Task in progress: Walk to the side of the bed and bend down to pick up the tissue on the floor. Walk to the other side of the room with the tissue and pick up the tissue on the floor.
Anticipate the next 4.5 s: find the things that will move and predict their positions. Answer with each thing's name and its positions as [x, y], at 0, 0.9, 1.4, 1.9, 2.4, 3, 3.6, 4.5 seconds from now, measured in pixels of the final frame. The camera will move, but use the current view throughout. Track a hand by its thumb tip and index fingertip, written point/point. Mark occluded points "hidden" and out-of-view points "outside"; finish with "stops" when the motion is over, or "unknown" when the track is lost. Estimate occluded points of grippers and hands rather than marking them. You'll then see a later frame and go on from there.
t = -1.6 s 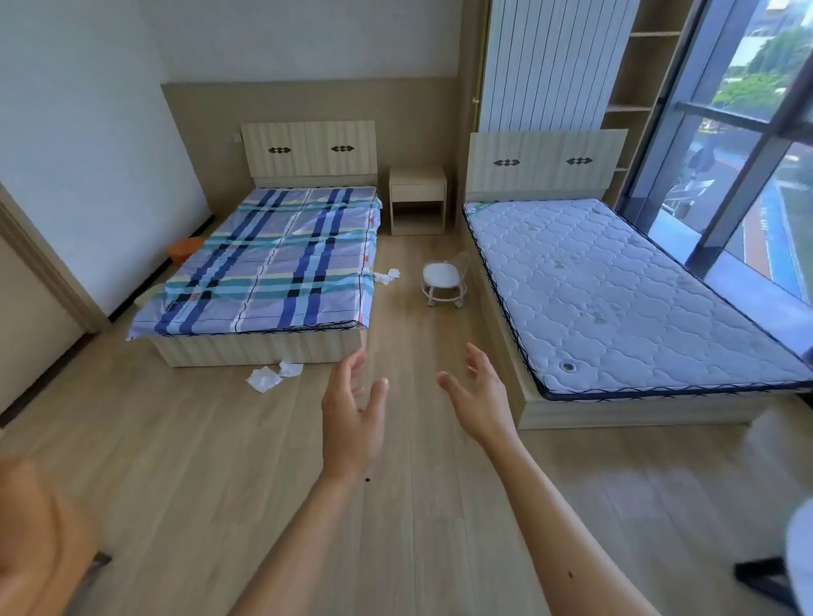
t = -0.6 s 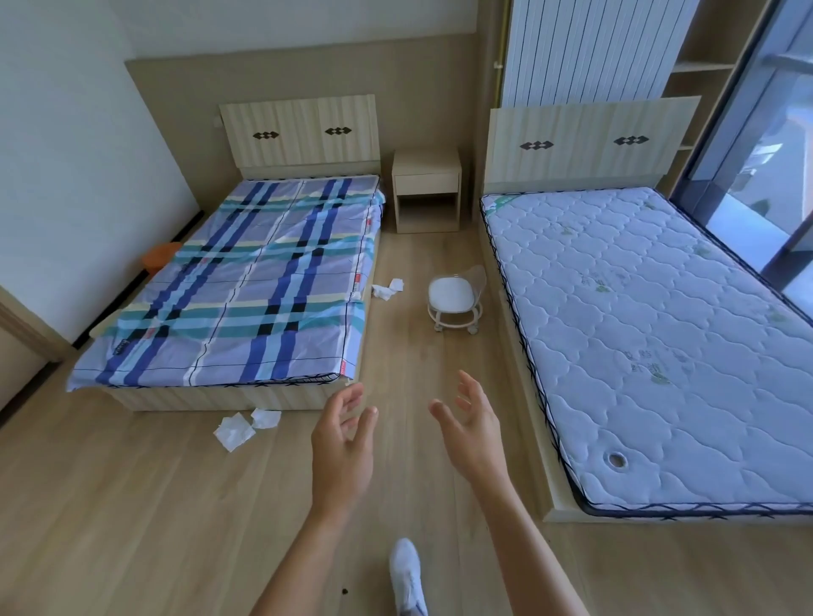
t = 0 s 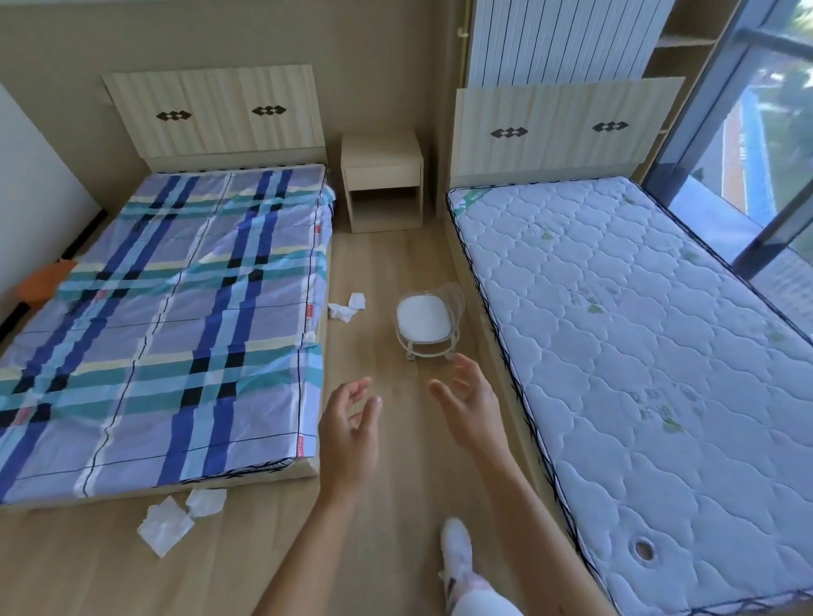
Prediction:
white tissue: [340, 311] [340, 311] [340, 311] [340, 311] [338, 310] [347, 265] [322, 173] [254, 274]
white tissue: [357, 301] [357, 301] [357, 301] [357, 301] [355, 304] [351, 266] [331, 177] hidden
left hand: [373, 396]/[372, 380] [330, 210]/[330, 208] [338, 234]/[337, 236] [353, 301]/[349, 299] [353, 318]/[347, 317] [344, 267]/[344, 266] [327, 175]/[324, 176] [248, 281]/[242, 271]
right hand: [431, 381]/[451, 354] [353, 212]/[363, 209] [353, 231]/[359, 230] [358, 284]/[359, 280] [360, 308]/[356, 306] [353, 265]/[352, 262] [329, 179]/[327, 172] [262, 273]/[238, 258]

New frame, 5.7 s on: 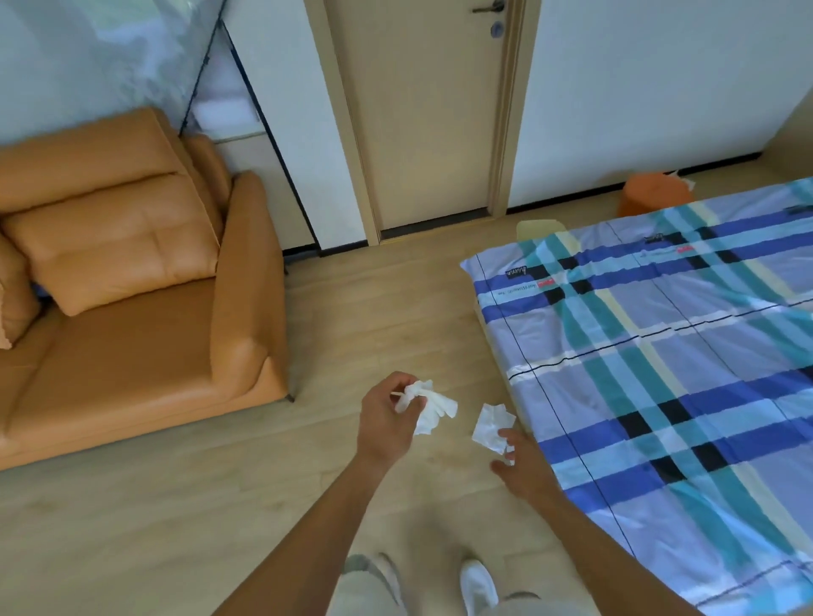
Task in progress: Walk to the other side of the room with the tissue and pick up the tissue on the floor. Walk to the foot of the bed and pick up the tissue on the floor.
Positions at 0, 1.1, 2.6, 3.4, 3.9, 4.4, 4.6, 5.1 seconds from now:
white tissue: [427, 405] [434, 403] [419, 367] [382, 167] [407, 98] [481, 57] [517, 49] [588, 31]
white tissue: [493, 427] [493, 427] [434, 370] hidden hidden hidden hidden hidden
left hand: [418, 400]/[421, 396] [433, 397]/[435, 397] [417, 362]/[414, 357] [381, 157]/[383, 141] [410, 91]/[404, 91] [483, 49]/[478, 50] [519, 39]/[516, 41] [592, 13]/[595, 19]
right hand: [494, 467]/[500, 438] [484, 444]/[499, 432] [434, 370]/[428, 366] [387, 159]/[392, 148] [408, 83]/[413, 84] [473, 56]/[483, 42] [515, 50]/[520, 36] [586, 28]/[592, 28]

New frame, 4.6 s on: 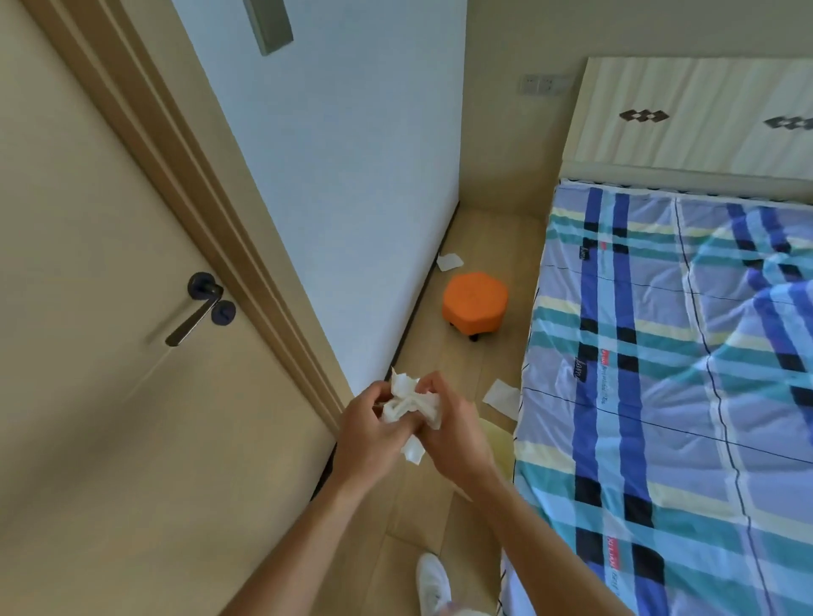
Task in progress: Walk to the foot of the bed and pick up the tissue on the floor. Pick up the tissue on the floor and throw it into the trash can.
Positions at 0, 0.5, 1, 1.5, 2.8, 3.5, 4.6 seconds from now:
white tissue: [410, 406] [421, 260] [481, 244] [495, 215] [501, 256] [496, 257] [470, 337]
white tissue: [450, 262] [450, 262] [450, 262] [450, 262] [455, 265] [485, 253] hidden
left hand: [425, 408]/[411, 408] [424, 250]/[422, 247] [467, 216]/[462, 232] [466, 213]/[466, 221] [452, 270]/[449, 272] [490, 252]/[486, 252] [472, 340]/[471, 328]
right hand: [412, 415]/[417, 398] [421, 265]/[431, 263] [477, 249]/[491, 239] [493, 219]/[503, 210] [498, 257]/[506, 254] [492, 262]/[501, 259] [491, 397]/[497, 401]

